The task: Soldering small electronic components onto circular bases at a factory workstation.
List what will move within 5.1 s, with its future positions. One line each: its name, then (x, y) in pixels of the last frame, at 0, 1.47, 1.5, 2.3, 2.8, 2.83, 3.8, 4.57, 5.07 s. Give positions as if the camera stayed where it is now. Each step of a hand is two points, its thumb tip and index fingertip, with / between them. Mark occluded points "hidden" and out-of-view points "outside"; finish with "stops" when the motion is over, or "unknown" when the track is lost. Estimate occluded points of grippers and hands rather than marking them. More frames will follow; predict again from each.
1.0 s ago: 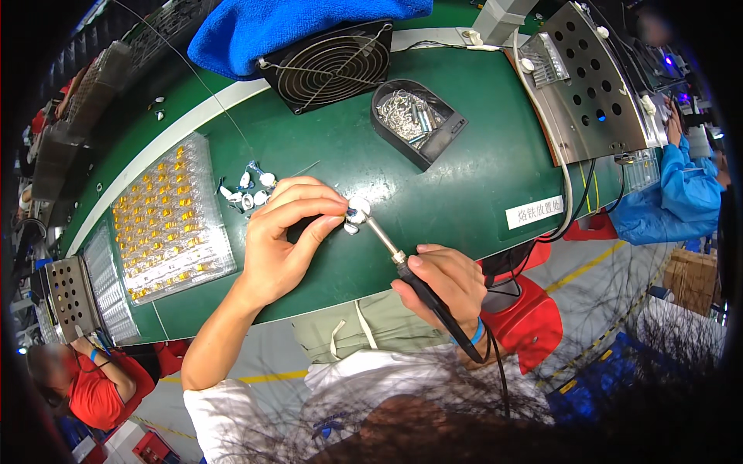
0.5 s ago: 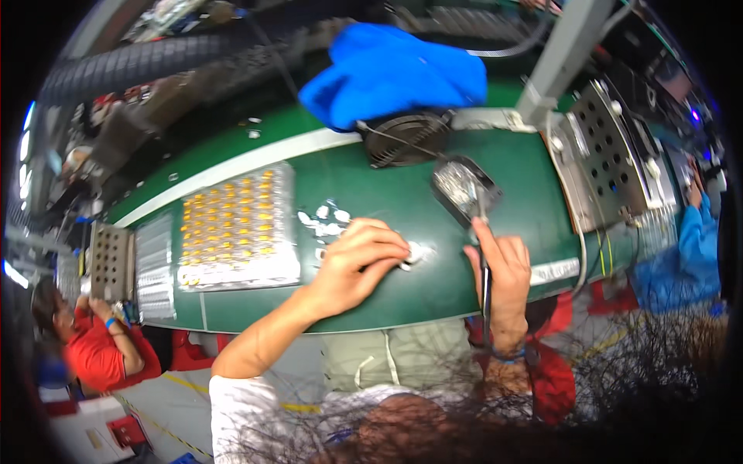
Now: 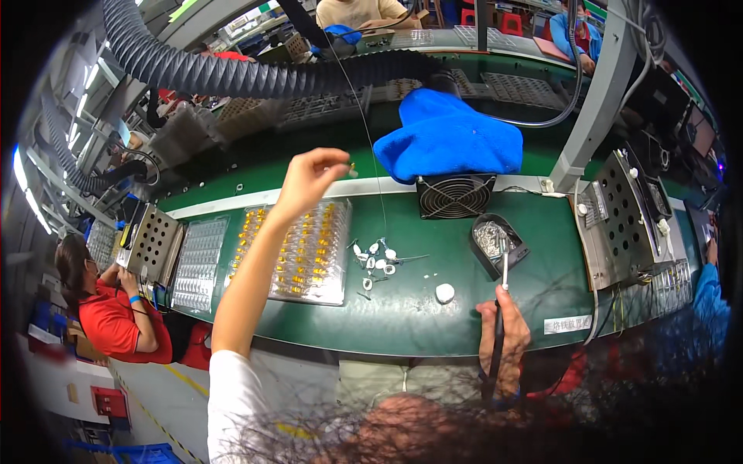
black-handled soldering iron: (500, 316) (473, 318) (469, 315) (481, 322) (494, 344) (494, 348) (476, 354) stops
small yellow electronic component: hidden hidden hidden hidden (423, 272) (426, 272) (440, 287) stops
left hand: (340, 171)/(343, 162) (427, 325)/(439, 319) (422, 326)/(435, 319) (239, 241)/(240, 231) (416, 279)/(423, 266) (420, 279)/(428, 267) (435, 292)/(444, 279) (436, 290)/(446, 277) unknown
right hand: (484, 308)/(498, 286) (456, 321)/(454, 305) (456, 321)/(454, 306) (455, 322)/(462, 309) (469, 355)/(490, 317) (471, 358)/(491, 319) (454, 348)/(475, 332) stops

